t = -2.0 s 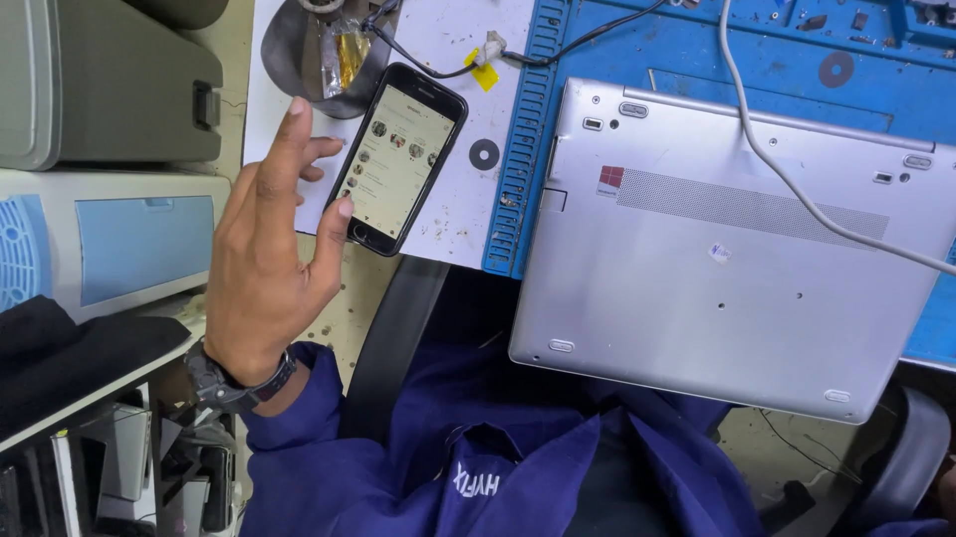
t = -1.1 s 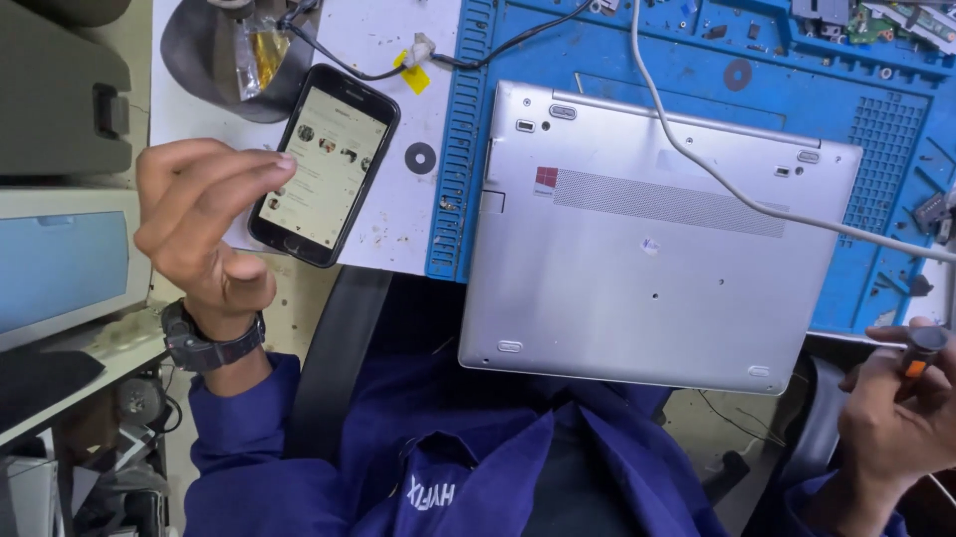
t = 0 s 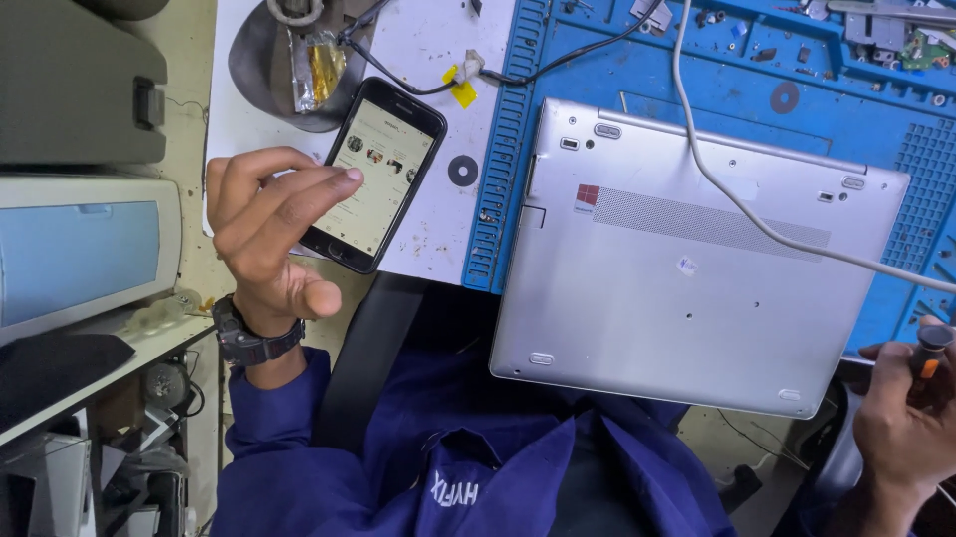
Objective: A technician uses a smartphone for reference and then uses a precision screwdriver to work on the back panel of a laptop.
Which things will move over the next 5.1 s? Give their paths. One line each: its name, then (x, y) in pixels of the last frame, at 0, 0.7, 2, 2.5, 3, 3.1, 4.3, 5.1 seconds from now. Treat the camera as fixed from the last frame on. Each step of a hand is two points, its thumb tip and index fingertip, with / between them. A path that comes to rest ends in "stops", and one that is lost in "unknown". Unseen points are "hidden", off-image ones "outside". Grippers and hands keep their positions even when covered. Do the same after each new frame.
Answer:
black and orange precision screwdriver: (929, 358) (917, 354) (907, 354) hidden hidden hidden hidden hidden
left hand: (329, 310)/(357, 179) (332, 302)/(356, 173) (329, 308)/(330, 160) (312, 211)/(249, 129) (308, 207)/(277, 132) (302, 207)/(276, 133) (348, 206)/(322, 151) (286, 297)/(369, 236)
right hand: (902, 341)/(925, 321) (887, 335)/(905, 311) (888, 339)/(901, 312) unknown

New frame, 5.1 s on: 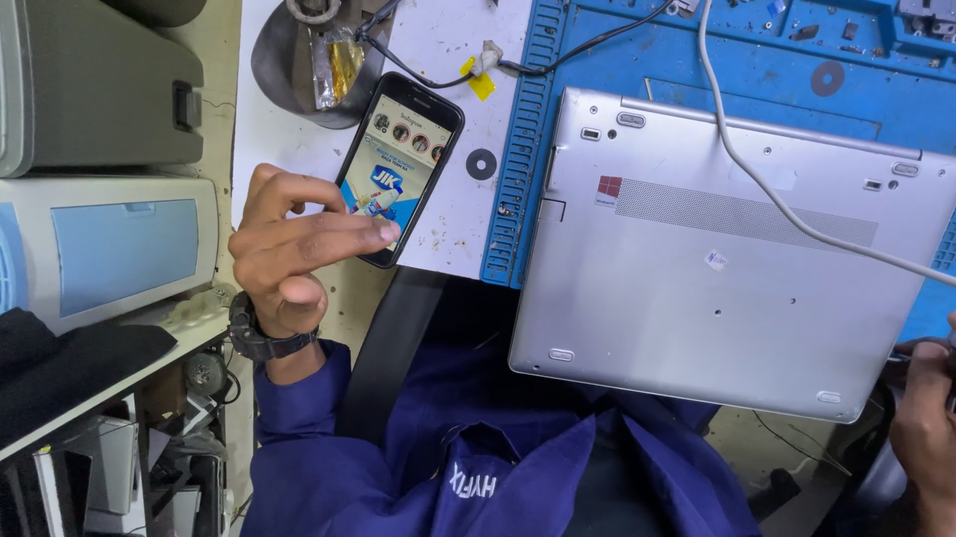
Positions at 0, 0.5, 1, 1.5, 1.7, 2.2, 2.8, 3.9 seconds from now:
left hand: (303, 292)/(386, 232) (294, 298)/(393, 240) (260, 307)/(357, 193) (310, 260)/(368, 141) (328, 256)/(374, 136) (341, 251)/(380, 127) (347, 258)/(385, 132) (376, 262)/(386, 106)

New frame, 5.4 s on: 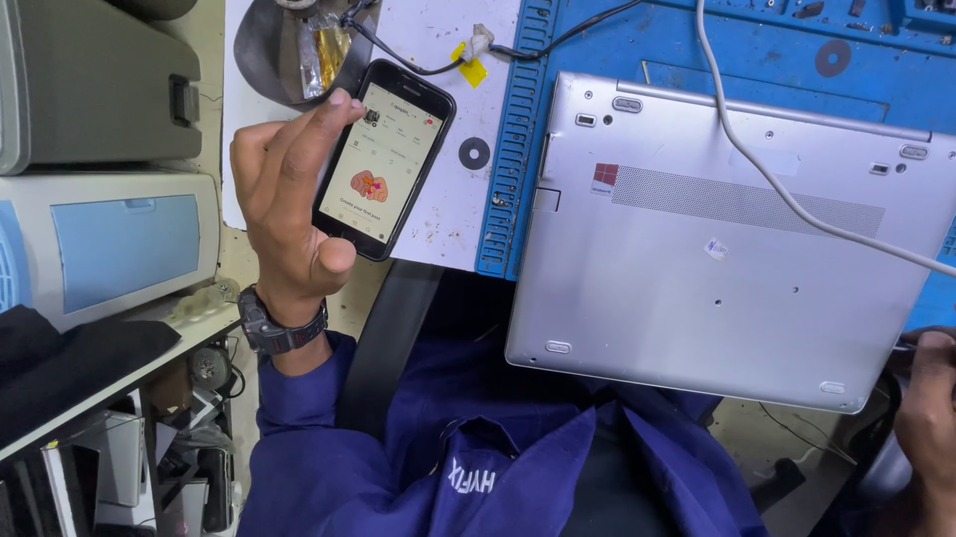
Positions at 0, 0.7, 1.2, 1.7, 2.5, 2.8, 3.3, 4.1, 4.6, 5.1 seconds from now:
left hand: (347, 260)/(347, 104) (346, 295)/(386, 147) (348, 296)/(403, 163) (333, 305)/(391, 166) (428, 284)/(432, 125) (415, 281)/(424, 126) (429, 286)/(433, 129) (410, 287)/(402, 140) (397, 296)/(394, 136) (376, 286)/(375, 129)

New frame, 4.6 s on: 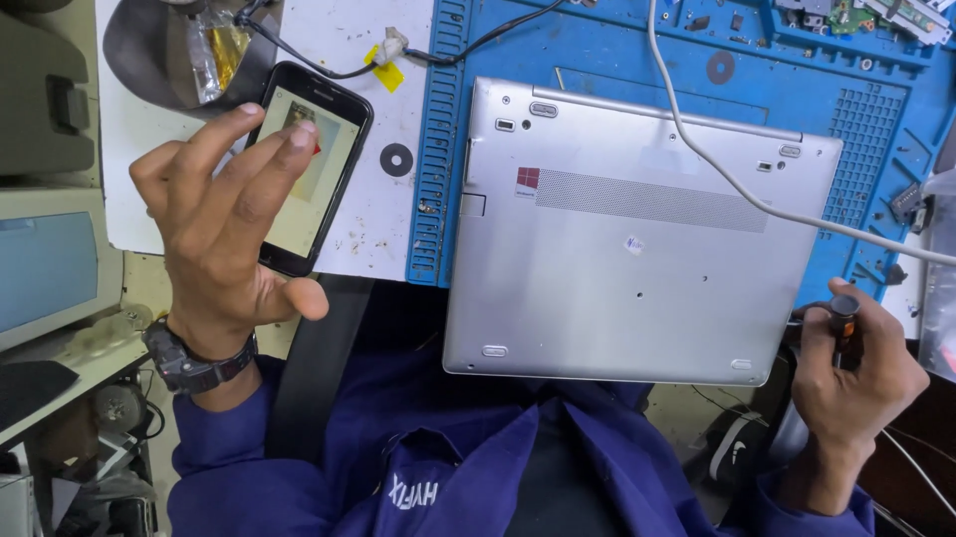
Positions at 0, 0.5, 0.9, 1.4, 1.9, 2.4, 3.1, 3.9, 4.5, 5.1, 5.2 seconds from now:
left hand: (322, 312)/(310, 140) (297, 303)/(288, 132) (310, 314)/(297, 137) (312, 316)/(297, 137) (305, 315)/(295, 143) (302, 313)/(294, 143) (345, 314)/(319, 127) (350, 334)/(348, 131) (351, 320)/(356, 133) (330, 319)/(308, 120) (314, 325)/(284, 135)

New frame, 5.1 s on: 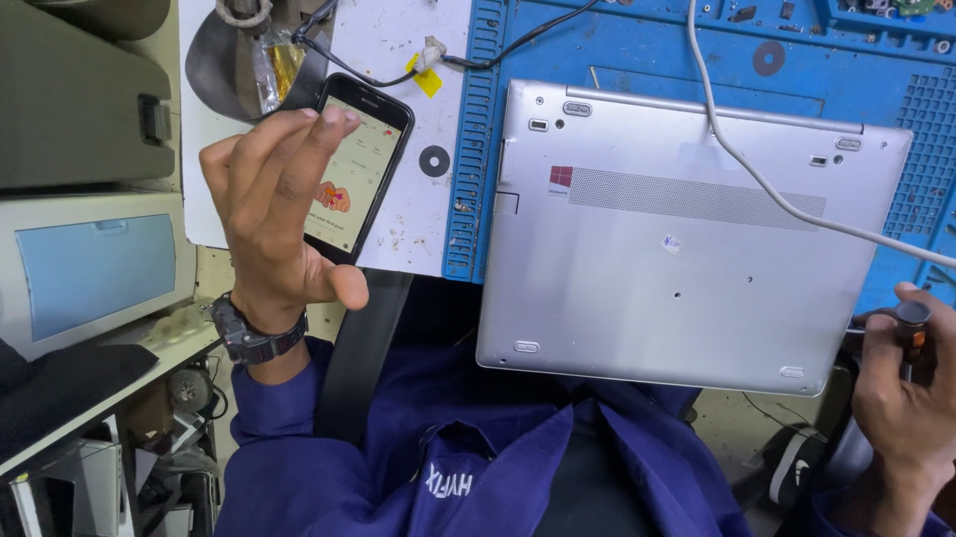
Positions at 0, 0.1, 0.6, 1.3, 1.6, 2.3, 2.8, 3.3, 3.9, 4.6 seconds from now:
black and orange precision screwdriver: (913, 330) (917, 328) (919, 327) (920, 330) (922, 329) (914, 324) (910, 327) (909, 370) (940, 477) outside
left hand: (363, 309)/(347, 126) (349, 314)/(325, 140) (287, 345)/(252, 228) (282, 355)/(244, 249) (366, 306)/(278, 264) (376, 256)/(331, 270) (434, 301)/(374, 150) (540, 406)/(540, 306) (548, 356)/(583, 323) (511, 382)/(551, 342)
right hand: (884, 315)/(903, 288) (887, 316)/(904, 289) (890, 315)/(907, 290) (892, 314)/(909, 290) (892, 314)/(907, 288) (889, 311)/(903, 286) (883, 314)/(900, 292) (893, 345)/(921, 325) (832, 389)/(798, 337) outside

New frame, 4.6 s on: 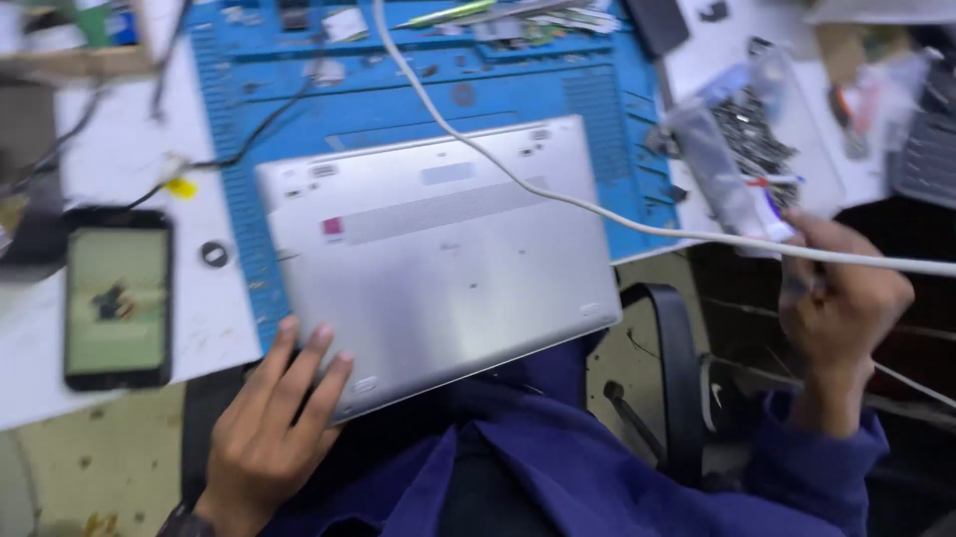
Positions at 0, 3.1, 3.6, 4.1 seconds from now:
black and orange precision screwdriver: (804, 283) hidden hidden (627, 329)
clear plastic box of screws: (742, 157) hidden hidden (562, 262)
left hand: (323, 411)/(353, 363) (308, 332)/(324, 315) (286, 376)/(208, 278) (224, 293)/(70, 218)

